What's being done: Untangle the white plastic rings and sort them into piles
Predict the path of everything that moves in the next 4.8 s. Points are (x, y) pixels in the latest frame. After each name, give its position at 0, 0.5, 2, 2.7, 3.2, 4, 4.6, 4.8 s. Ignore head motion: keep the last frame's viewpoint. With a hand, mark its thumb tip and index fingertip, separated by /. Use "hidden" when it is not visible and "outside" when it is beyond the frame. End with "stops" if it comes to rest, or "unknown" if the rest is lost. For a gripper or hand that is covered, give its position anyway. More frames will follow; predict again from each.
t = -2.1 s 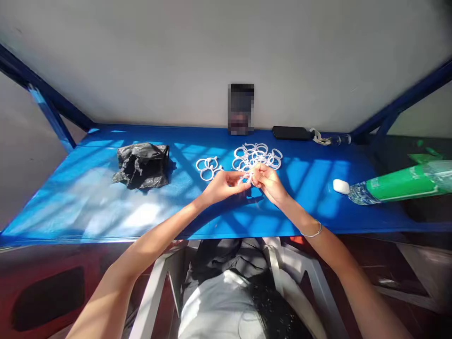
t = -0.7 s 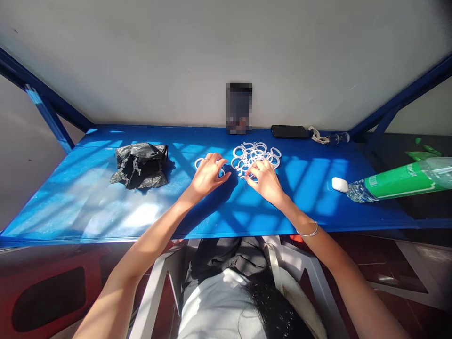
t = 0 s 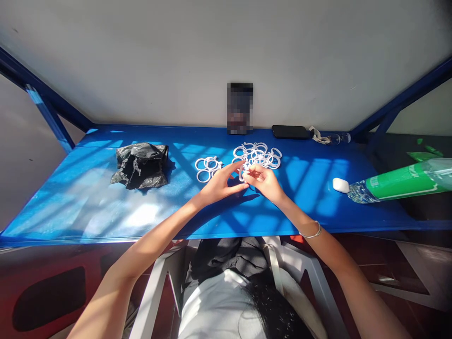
white plastic ring: (243, 173) (243, 176) (227, 166) (218, 167) hidden hidden hidden hidden
white plastic ring: hidden hidden (256, 177) (255, 177) (244, 180) (244, 178) (243, 178) (239, 176)
left hand: (248, 185)/(247, 162) (251, 182)/(247, 175) (234, 171)/(229, 163) (218, 172)/(213, 163) (243, 180)/(242, 170) (254, 183)/(252, 186) (252, 183)/(249, 187) (247, 180)/(243, 179)
right hand: (242, 176)/(246, 177) (249, 168)/(249, 170) (253, 164)/(248, 163) (254, 180)/(249, 181) (244, 176)/(244, 177) (247, 172)/(246, 176) (247, 172)/(248, 178) (247, 169)/(244, 174)

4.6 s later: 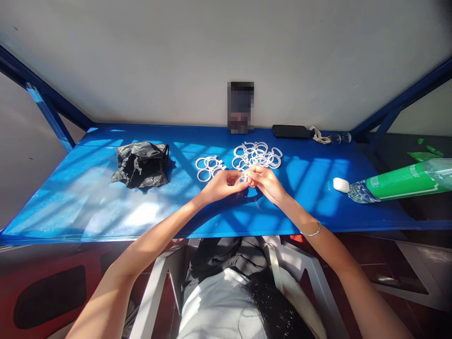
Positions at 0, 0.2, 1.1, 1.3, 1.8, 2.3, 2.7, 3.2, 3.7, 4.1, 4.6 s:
white plastic ring: (244, 178) (239, 175) (220, 168) hidden hidden hidden hidden hidden hidden hidden hidden
left hand: (252, 183)/(250, 186) (248, 180)/(243, 178) (226, 172)/(223, 162) (233, 178)/(235, 167) (234, 181)/(237, 178) (232, 173)/(232, 172) (228, 168)/(230, 170) (238, 173)/(234, 175) (250, 180)/(245, 172) (253, 179)/(251, 182) (251, 180)/(250, 186)
right hand: (248, 172)/(248, 178) (248, 169)/(244, 173) (247, 176)/(241, 176) (245, 176)/(240, 177) (247, 172)/(243, 175) (253, 166)/(249, 168) (259, 162)/(255, 163) (260, 165)/(256, 163) (251, 167)/(249, 171) (251, 168)/(248, 173) (250, 171)/(248, 176)

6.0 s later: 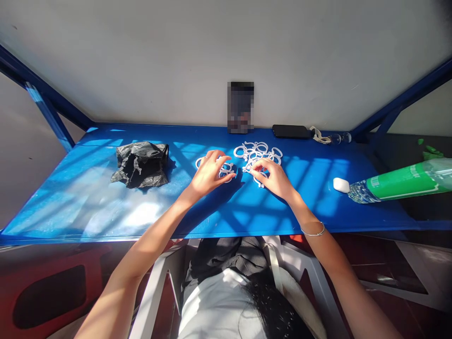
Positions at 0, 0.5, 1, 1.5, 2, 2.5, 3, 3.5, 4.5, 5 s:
white plastic ring: (252, 168) (252, 172) (248, 169) (238, 164) (239, 169) (241, 172) (244, 179) (226, 163) hidden hidden
white plastic ring: (260, 179) (260, 179) (260, 179) (260, 179) hidden hidden hidden (259, 176) (248, 178) (246, 171)
left hand: (232, 172)/(230, 161) (249, 187)/(247, 179) (247, 173)/(244, 177) (236, 160)/(235, 171) (238, 161)/(238, 170) (250, 179)/(246, 175) (252, 181)/(245, 191) (231, 168)/(224, 162) (249, 176)/(243, 184) (247, 172)/(242, 179)
right hand: (250, 172)/(251, 174) (256, 164)/(257, 168) (256, 163)/(258, 167) (261, 161)/(265, 164) (245, 174)/(245, 173) (251, 169)/(249, 177) (251, 168)/(255, 178) (252, 172)/(259, 177) (251, 171)/(252, 175) (255, 160)/(255, 169)

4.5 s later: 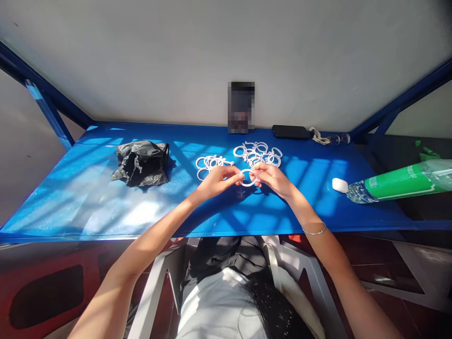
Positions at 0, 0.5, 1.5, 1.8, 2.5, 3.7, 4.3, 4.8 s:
white plastic ring: (247, 178) (246, 171) (242, 176) (242, 178) (219, 165) hidden hidden hidden
white plastic ring: hidden hidden hidden hidden (263, 171) (247, 175) (247, 179) (246, 181)
left hand: (248, 175)/(243, 184) (247, 172)/(242, 179) (253, 179)/(248, 182) (252, 181)/(247, 184) (223, 167)/(220, 158) (251, 185)/(250, 176) (254, 189)/(249, 185) (254, 189)/(249, 186)
right hand: (251, 171)/(252, 175) (255, 161)/(254, 169) (252, 170)/(248, 173) (252, 172)/(249, 174) (262, 167)/(264, 170) (250, 172)/(251, 178) (252, 169)/(248, 176) (251, 170)/(252, 181)

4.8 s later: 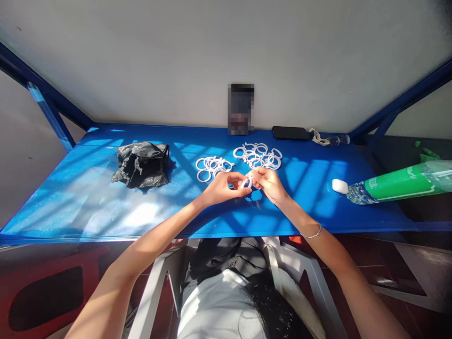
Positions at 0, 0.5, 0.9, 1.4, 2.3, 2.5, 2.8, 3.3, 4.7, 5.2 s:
white plastic ring: (246, 182) (221, 167) hidden hidden hidden hidden hidden hidden hidden hidden
white plastic ring: hidden (253, 162) (252, 162) (252, 165) (246, 179) (246, 180) (247, 180) (247, 182) hidden hidden
white plastic ring: hidden hidden hidden hidden hidden hidden hidden hidden (234, 158) (236, 169)
left hand: (254, 191)/(249, 187) (224, 167)/(222, 158) (221, 170)/(220, 160) (225, 171)/(224, 160) (251, 186)/(252, 179) (253, 187)/(253, 185) (253, 188)/(253, 186) (252, 190)/(249, 192) (232, 159)/(231, 154) (235, 159)/(236, 173)
right hand: (251, 171)/(252, 182) (252, 168)/(246, 166) (252, 167)/(245, 168) (251, 170)/(245, 174) (254, 169)/(249, 168) (250, 172)/(245, 176) (251, 172)/(247, 177) (250, 174)/(250, 181) (246, 172)/(234, 164) (245, 178)/(233, 174)

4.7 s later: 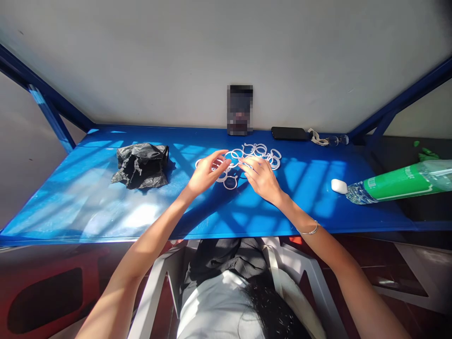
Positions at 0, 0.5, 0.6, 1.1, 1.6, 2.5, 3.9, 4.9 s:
white plastic ring: (234, 158) (235, 169) (239, 170) (241, 175) (240, 174) (224, 167) hidden hidden
white plastic ring: hidden hidden hidden hidden hidden (247, 166) (244, 179) (221, 166)
left hand: (232, 160)/(230, 154) (235, 159)/(236, 174) (235, 161)/(238, 172) (245, 175)/(245, 170) (243, 174)/(242, 170) (225, 170)/(225, 162) (253, 182)/(248, 187) (223, 166)/(221, 159)
right hand: (245, 172)/(233, 165) (245, 179)/(233, 175) (247, 175)/(239, 173) (247, 172)/(249, 181) (247, 169)/(246, 179) (251, 170)/(250, 172) (250, 171)/(248, 176) (243, 162)/(240, 155)

